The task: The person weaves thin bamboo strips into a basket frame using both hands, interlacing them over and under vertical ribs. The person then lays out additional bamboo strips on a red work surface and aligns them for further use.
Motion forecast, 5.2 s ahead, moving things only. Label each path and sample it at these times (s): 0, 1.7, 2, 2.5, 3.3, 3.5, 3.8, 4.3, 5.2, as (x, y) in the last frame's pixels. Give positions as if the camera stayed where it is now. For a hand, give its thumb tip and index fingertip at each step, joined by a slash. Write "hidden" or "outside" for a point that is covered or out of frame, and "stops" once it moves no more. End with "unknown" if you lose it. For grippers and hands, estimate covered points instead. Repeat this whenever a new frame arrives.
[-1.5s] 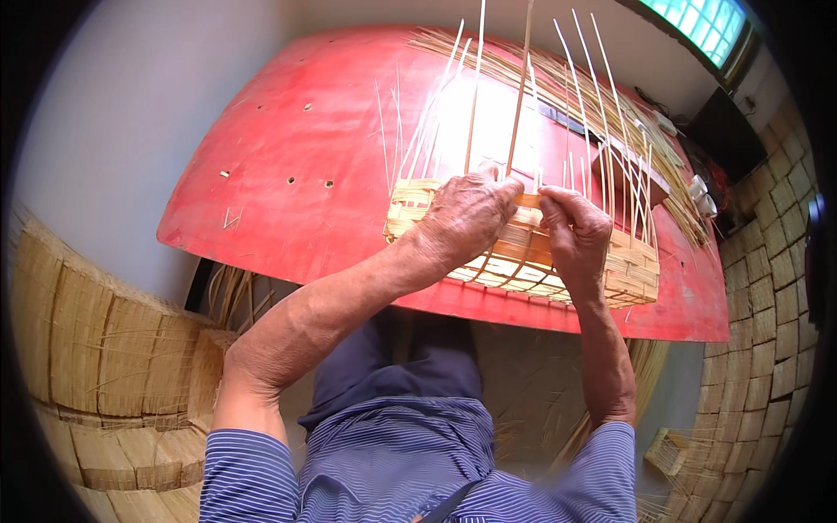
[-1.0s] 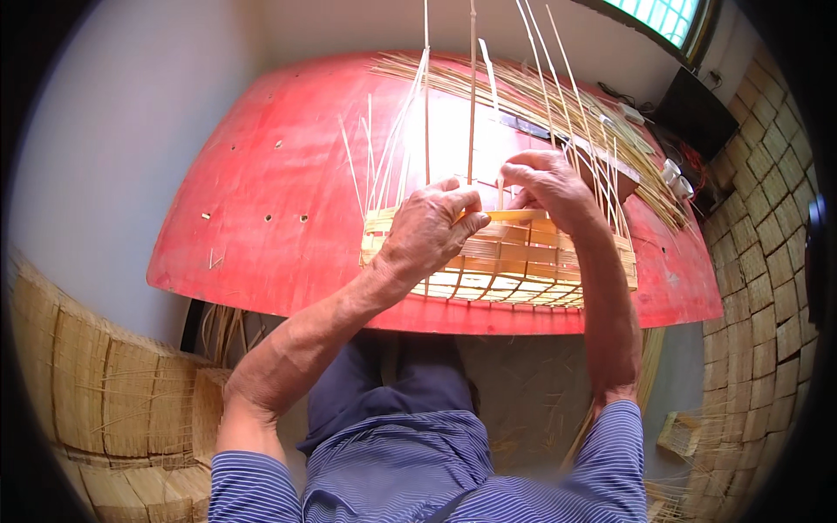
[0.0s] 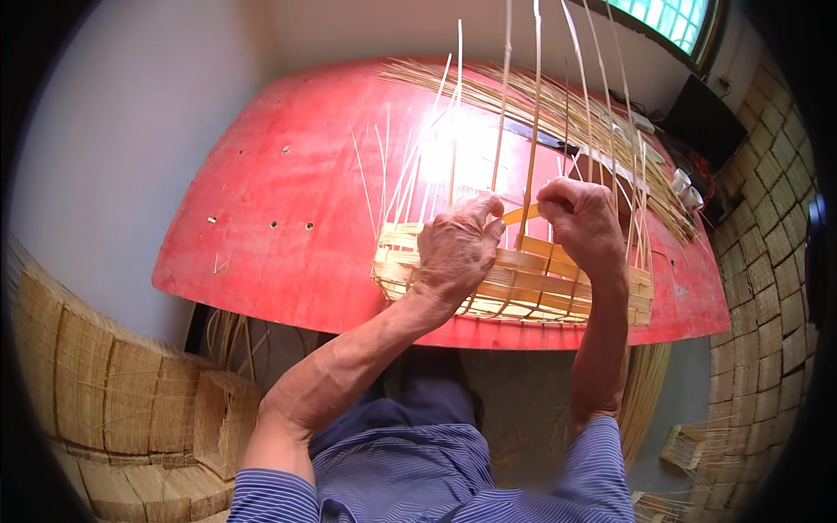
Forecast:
partly woven bamboo basket: (517, 275) (469, 334) (459, 349) (423, 261) (417, 253) (417, 255) (419, 253) (425, 247) (426, 242)
left hand: (502, 220)/(495, 213) (378, 327)/(385, 281) (364, 357)/(370, 312) (331, 299)/(320, 261) (331, 292)/(330, 261) (333, 295)/(336, 268) (343, 292)/(344, 270) (362, 288)/(347, 258) (374, 288)/(346, 257)
right hand: (541, 203)/(542, 203) (563, 356)/(577, 320) (539, 388)/(549, 372) (487, 285)/(493, 268) (471, 294)/(476, 263) (504, 318)/(506, 297) (512, 304)/(515, 282) (494, 267)/(499, 267) (484, 258)/(503, 264)

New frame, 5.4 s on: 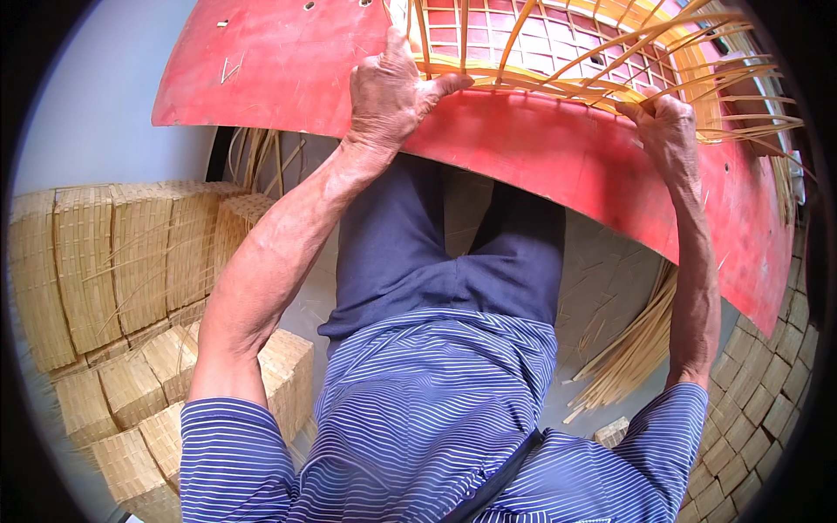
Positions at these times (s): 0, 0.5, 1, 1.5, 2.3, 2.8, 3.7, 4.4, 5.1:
partly woven bamboo basket: (549, 50) (554, 55) (568, 42) (572, 51) (573, 50) (579, 60) (574, 67) (581, 57) (588, 39)
left hand: (476, 88)/(408, 35) (472, 75)/(416, 46) (484, 72)/(420, 35) (485, 71)/(422, 41) (488, 79)/(473, 41) (537, 48)/(543, 38) (541, 45)/(549, 43) (540, 48)/(540, 39) (536, 56)/(554, 36)
right hand: (620, 103)/(643, 123) (620, 104)/(636, 119) (621, 105)/(631, 107) (597, 94)/(642, 101) (593, 84)/(636, 98) (596, 76)/(638, 65) (603, 76)/(639, 58) (570, 73)/(585, 64) (566, 72)/(581, 70)

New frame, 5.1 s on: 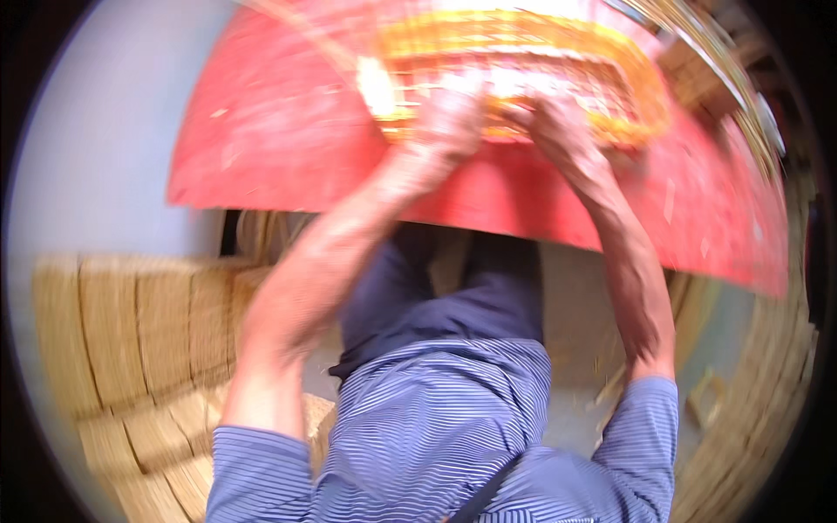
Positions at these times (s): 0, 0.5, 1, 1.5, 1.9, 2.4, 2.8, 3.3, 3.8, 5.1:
partly woven bamboo basket: (510, 78) (496, 79) (486, 78) (498, 75) (493, 86) (503, 90) (499, 89) (504, 89) (506, 92) (513, 102)
left hand: (468, 110)/(478, 88) (377, 121)/(373, 100) (375, 111)/(381, 78) (393, 111)/(391, 94) (391, 117)/(384, 106) (396, 116)/(381, 110) (392, 119)/(378, 102) (500, 112)/(471, 56) (496, 109)/(481, 98) (444, 93)/(462, 66)
right hand: (500, 115)/(516, 108) (515, 114)/(534, 110) (508, 135)/(500, 114) (612, 138)/(623, 121) (571, 125)/(585, 128) (557, 114)/(583, 133) (559, 120)/(588, 131) (552, 112)/(583, 126) (551, 106)/(586, 130) (488, 112)/(496, 94)

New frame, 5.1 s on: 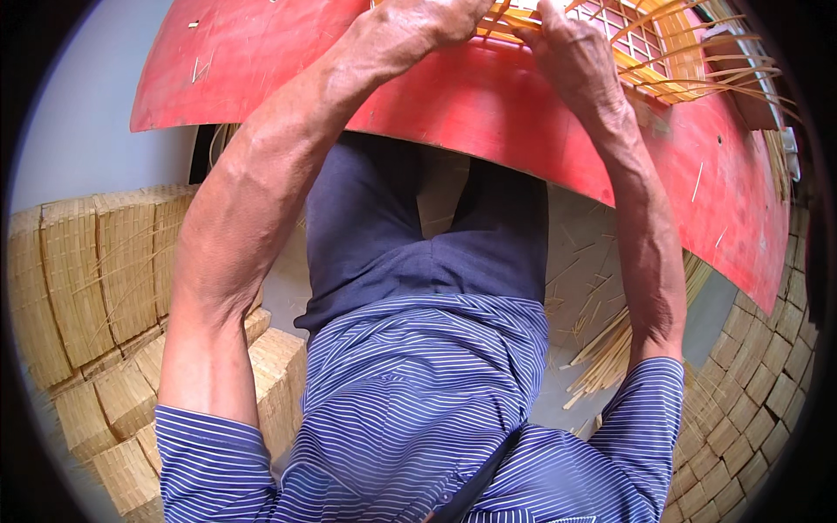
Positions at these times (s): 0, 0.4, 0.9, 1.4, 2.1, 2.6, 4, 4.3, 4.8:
partly woven bamboo basket: (562, 29) (546, 26) (561, 13) (546, 2) outside outside (536, 14) (539, 11) (541, 6)
left hand: outside outside (481, 7)/outside (421, 20)/outside (569, 37)/(554, 28) (531, 42)/(518, 7) (395, 48)/(405, 30) (395, 48)/(402, 30) (412, 29)/(385, 35)
right hand: (528, 33)/(541, 16) (529, 20)/(546, 10) (560, 46)/(568, 24) (603, 50)/(622, 46) (612, 42)/(619, 63) (591, 44)/(600, 61) (591, 60)/(614, 78) (587, 58)/(609, 73) (583, 59)/(612, 75)

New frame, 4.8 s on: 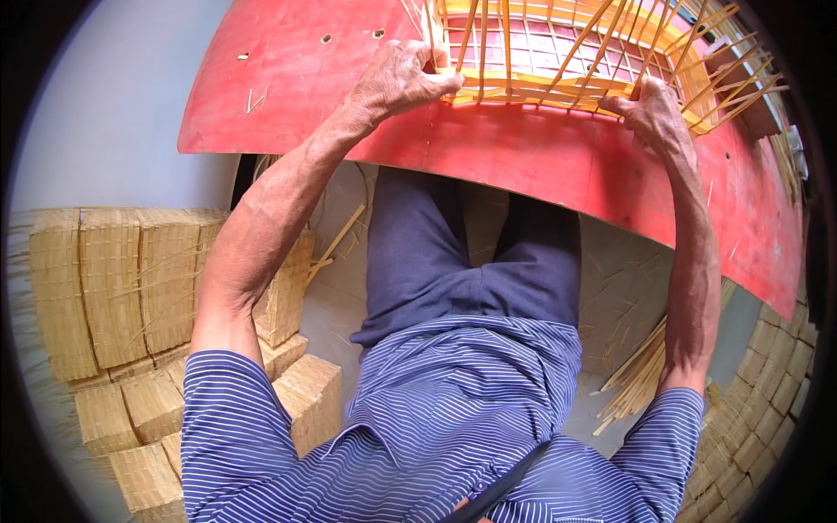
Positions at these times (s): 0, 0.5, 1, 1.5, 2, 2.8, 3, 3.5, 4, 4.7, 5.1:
partly woven bamboo basket: (565, 52) (565, 59) (555, 55) (557, 55) (569, 65) (570, 83) (576, 68) (574, 44) (567, 27) (552, 32) (587, 47)
left hand: (458, 77)/(434, 81) (450, 83)/(443, 61) (455, 87)/(434, 40) (456, 89)/(443, 55) (456, 88)/(451, 62) (459, 94)/(474, 71) (490, 88)/(500, 64) (508, 65)/(499, 59) (561, 67)/(539, 42) (598, 198)/(609, 166) (493, 97)/(490, 46)
right hand: (603, 98)/(629, 110) (607, 95)/(625, 109) (604, 96)/(630, 107) (619, 103)/(640, 89) (506, 72)/(535, 82) (624, 110)/(627, 102) (620, 94)/(621, 77) (599, 81)/(589, 75) (595, 80)/(589, 78) (620, 87)/(622, 71) (681, 132)/(692, 116)

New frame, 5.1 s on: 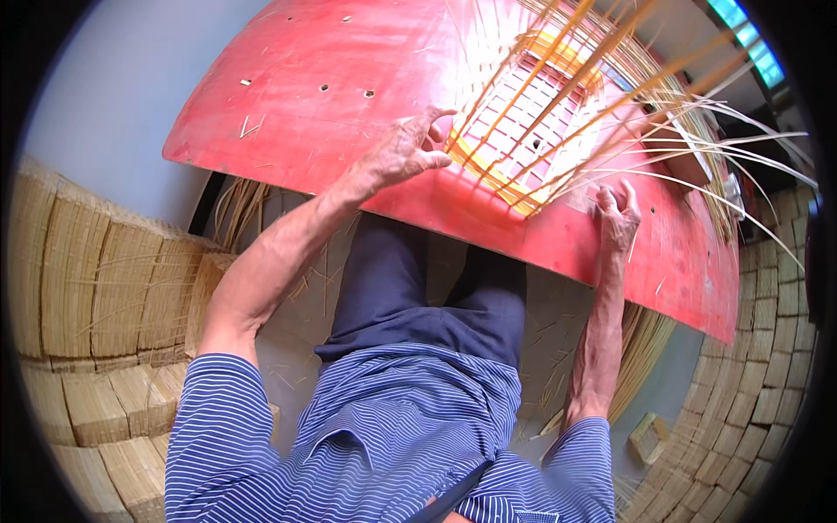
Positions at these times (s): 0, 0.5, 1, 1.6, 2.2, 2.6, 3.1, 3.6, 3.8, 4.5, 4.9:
partly woven bamboo basket: (526, 124) (530, 131) (536, 139) (536, 127) (531, 137) (533, 143) (540, 141) (544, 146) (540, 139) (537, 135) (535, 127)
left hand: (447, 162)/(451, 120) (477, 180)/(464, 168) (488, 173)/(466, 173) (473, 169)/(472, 162) (472, 169)/(477, 149) (474, 170)/(477, 153) (469, 160)/(472, 135) (478, 146)/(474, 127) (481, 162)/(476, 151) (488, 166)/(481, 161) (478, 175)/(483, 169)
right hand: (602, 189)/(614, 176) (535, 212)/(553, 203) (535, 200)/(555, 202) (535, 198)/(549, 197) (534, 197)/(545, 191) (537, 200)/(550, 194) (548, 203)/(564, 190) (561, 213)/(570, 193) (561, 203)/(560, 200) (547, 198)/(547, 192) (534, 199)/(547, 190)

